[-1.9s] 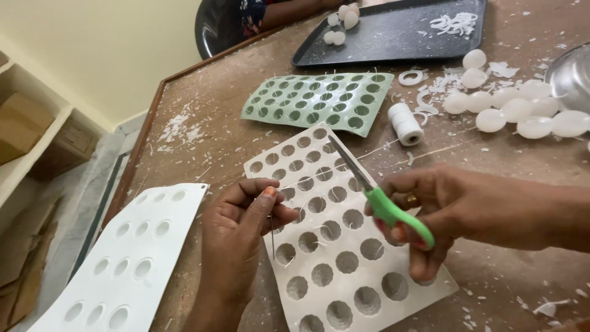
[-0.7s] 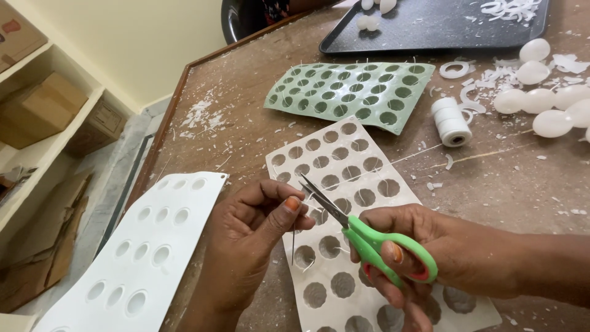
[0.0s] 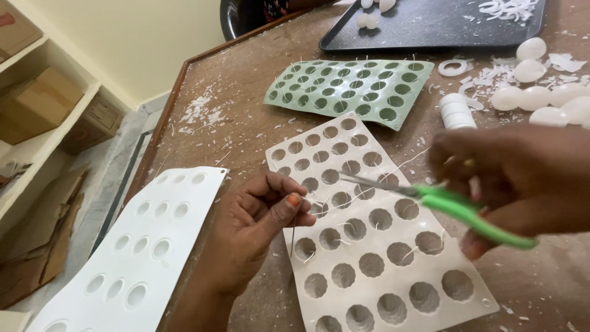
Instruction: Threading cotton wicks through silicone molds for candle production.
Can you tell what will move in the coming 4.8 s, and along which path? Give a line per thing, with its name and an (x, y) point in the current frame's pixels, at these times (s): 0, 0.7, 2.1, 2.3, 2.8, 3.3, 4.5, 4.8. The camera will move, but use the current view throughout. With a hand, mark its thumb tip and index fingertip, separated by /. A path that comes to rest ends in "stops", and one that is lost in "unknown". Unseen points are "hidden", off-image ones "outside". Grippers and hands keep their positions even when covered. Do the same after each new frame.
green-handled scissors: (433, 198) (556, 182) stops
beige silicone mold: (364, 229) (364, 229) (364, 229) (364, 229) (364, 229) (364, 229) (336, 190) (329, 186)
long metal needle: (294, 231) (333, 251) (332, 250) (331, 251) (336, 248) (363, 265) (411, 78) (370, 133)
cut piece of white wick: (318, 207) (345, 202) (345, 204) (346, 204) (341, 200) (349, 196) (412, 154) (403, 167)
left hand: (295, 199)/(301, 194) (320, 201)/(324, 200) (324, 207)/(331, 204) (324, 208)/(331, 204) (318, 200)/(325, 201) (329, 206)/(342, 210) (363, 261)/(367, 219) (303, 200)/(307, 168)

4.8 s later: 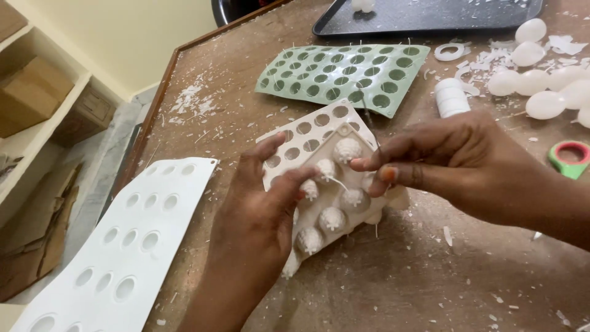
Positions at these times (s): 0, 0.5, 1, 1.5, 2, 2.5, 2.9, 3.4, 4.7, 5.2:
beige silicone mold: (327, 180) (333, 173) (340, 172) (338, 172) (337, 172) (339, 171) (335, 169) (339, 170) (351, 182) (356, 189)
long metal needle: (369, 124) (369, 121) (388, 256) (389, 236) (385, 234) (386, 238) (374, 242) (375, 250) hidden hidden
cut piece of white wick: (404, 160) (392, 180) (470, 296) (504, 297) (488, 302) (482, 313) (442, 314) (417, 309) (394, 271) (401, 296)
left hand: (300, 195)/(304, 161) (339, 236)/(338, 208) (350, 220)/(341, 218) (352, 222)/(339, 223) (351, 223)/(340, 223) (354, 222)/(342, 225) (342, 210)/(338, 219) (356, 220)/(350, 225) (376, 243)/(382, 251) (384, 252)/(383, 265)
right hand: (394, 176)/(373, 172) (391, 165)/(375, 164) (436, 279)/(450, 300) (441, 264)/(436, 276) (427, 263)/(429, 274) (424, 263)/(426, 276) (388, 274)/(400, 285) (387, 273)/(389, 284) (377, 194)/(365, 208) (372, 212)/(366, 218)

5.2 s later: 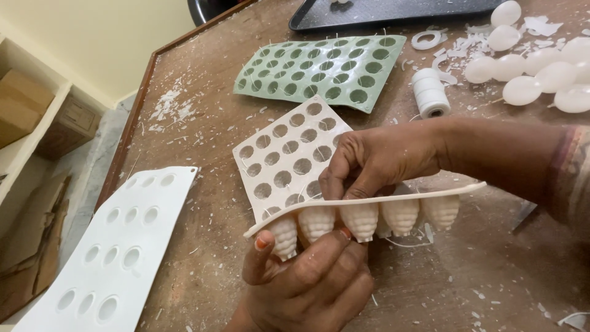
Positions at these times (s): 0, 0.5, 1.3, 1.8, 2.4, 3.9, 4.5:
beige silicone mold: (327, 189) (322, 165) (307, 158) (302, 162) (307, 161) (329, 188) (325, 181)
cut piece of white wick: (373, 297) (356, 260) (342, 248) (345, 241) (350, 248) (372, 263) (357, 247)
left hand: (357, 252)/(356, 265) (340, 223)/(340, 227) (329, 211)/(323, 225) (337, 217)/(329, 228) (341, 220)/(330, 229) (362, 267)/(360, 261) (350, 230)/(354, 233)
right hand: (345, 211)/(340, 218) (354, 115)/(348, 130) (346, 279)/(328, 240) (339, 250)/(331, 182) (350, 257)/(323, 181) (344, 201)/(346, 219) (336, 175)/(336, 195)

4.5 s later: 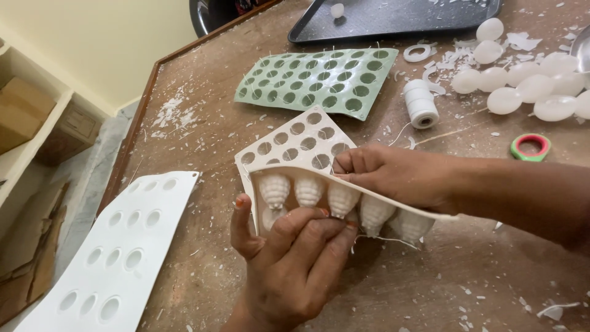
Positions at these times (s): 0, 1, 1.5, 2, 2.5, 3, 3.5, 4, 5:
beige silicone mold: (323, 183) (325, 181) (330, 179) (328, 202) (336, 228) (334, 230) (334, 231) (321, 188) (340, 194)
long metal needle: hidden (352, 146) (361, 130) hidden hidden hidden hidden hidden hidden
cut piece of white wick: (353, 247) (353, 229) (346, 249) (336, 275) (354, 269) (352, 270) (375, 262) stops
left hand: (346, 230)/(351, 233) (341, 223)/(343, 220) (352, 238)/(353, 236) (334, 236)/(339, 225) (320, 315)/(324, 288) (317, 308)/(327, 291) (320, 319)/(322, 282) (301, 205)/(263, 175) (306, 282)/(301, 259)
right hand: (333, 177)/(333, 198) (344, 155)/(341, 168) (358, 135)/(346, 142) (353, 237)/(343, 233) (376, 271)/(353, 256) (356, 262)/(367, 255) (350, 250)/(350, 244) (400, 86)/(375, 87) (472, 113)/(434, 111)

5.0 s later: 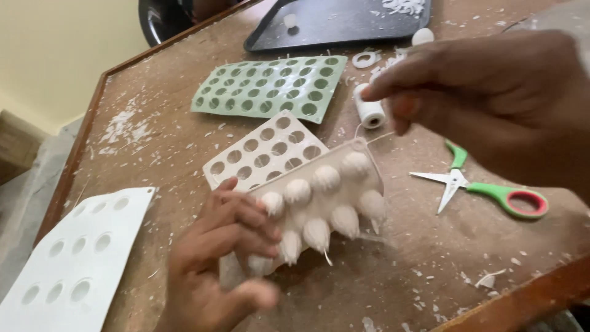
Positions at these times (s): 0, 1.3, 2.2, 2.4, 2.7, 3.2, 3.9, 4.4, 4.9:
beige silicone mold: (300, 192) (324, 229) stops
long metal needle: hidden (248, 201) (290, 192) (292, 185) (294, 183) (293, 191) (273, 243) (266, 237) (268, 241)
left hand: (267, 275)/(264, 256) (229, 196)/(235, 192) (292, 232)/(285, 220) (309, 243)/(318, 234) (317, 244)/(322, 226) (307, 249)/(303, 243) (270, 209)/(280, 203) (267, 201)/(264, 189) (277, 206)/(286, 204)
right hand: (405, 112)/(376, 112) (290, 219)/(297, 213) (270, 182)/(283, 198) (275, 180)/(279, 197) (273, 174)/(276, 196) (283, 169)/(293, 184) (285, 192)/(291, 193) (287, 188)/(289, 196) (289, 203)/(292, 199)

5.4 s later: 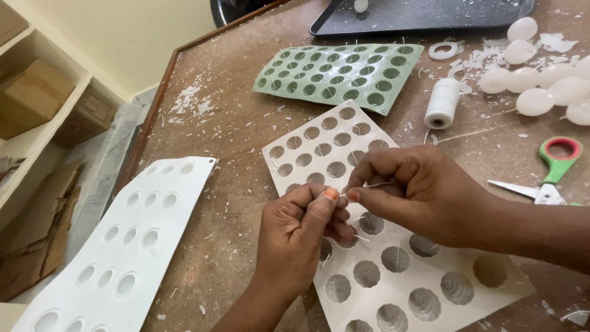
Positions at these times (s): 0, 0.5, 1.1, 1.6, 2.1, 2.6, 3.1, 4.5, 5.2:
long metal needle: (326, 231) (354, 229) (355, 232) (356, 231) (356, 232) (356, 233) (356, 233) (335, 207) (349, 225)
left hand: (330, 194)/(344, 208) (344, 208)/(328, 203) (345, 210)/(333, 206) (347, 210)/(334, 205) (346, 210)/(334, 206) (349, 212)/(336, 206) (348, 213)/(336, 208) (335, 200)/(343, 224) (339, 215)/(355, 203)
right hand: (359, 203)/(355, 204) (363, 186)/(356, 187) (359, 189)/(357, 189) (359, 191)/(357, 190) (357, 193)/(357, 194) (358, 193)/(355, 193) (357, 193)/(355, 194) (356, 207)/(343, 199) (364, 197)/(363, 197)

